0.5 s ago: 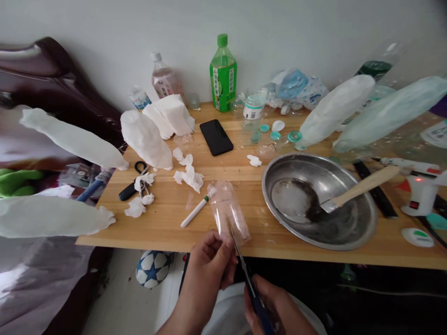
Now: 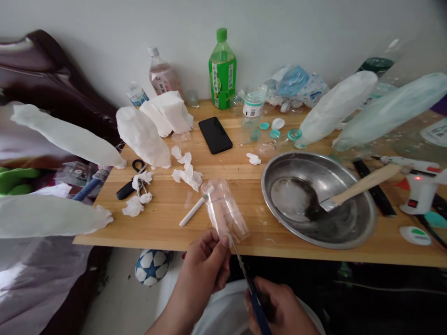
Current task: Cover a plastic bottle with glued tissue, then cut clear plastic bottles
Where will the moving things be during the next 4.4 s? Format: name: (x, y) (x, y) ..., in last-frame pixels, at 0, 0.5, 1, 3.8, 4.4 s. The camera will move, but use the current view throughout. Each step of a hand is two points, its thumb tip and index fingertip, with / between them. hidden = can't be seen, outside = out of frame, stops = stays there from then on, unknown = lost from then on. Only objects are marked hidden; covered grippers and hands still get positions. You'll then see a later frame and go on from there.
clear plastic bottle piece: (226, 213) (235, 223) (235, 223) (239, 225) (247, 220)
left hand: (233, 234)/(226, 250) (244, 248)/(238, 267) (236, 241)/(233, 260) (216, 231)/(220, 225) (225, 236)/(226, 231)

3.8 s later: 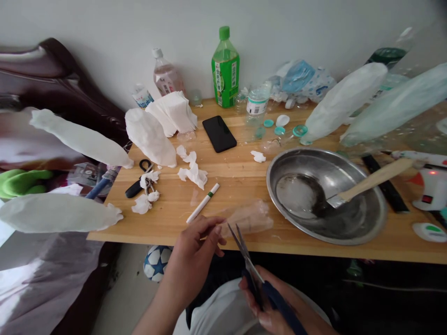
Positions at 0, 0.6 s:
clear plastic bottle piece: (244, 221) (252, 216)
left hand: (222, 226)/(226, 221) (232, 231)/(232, 227)

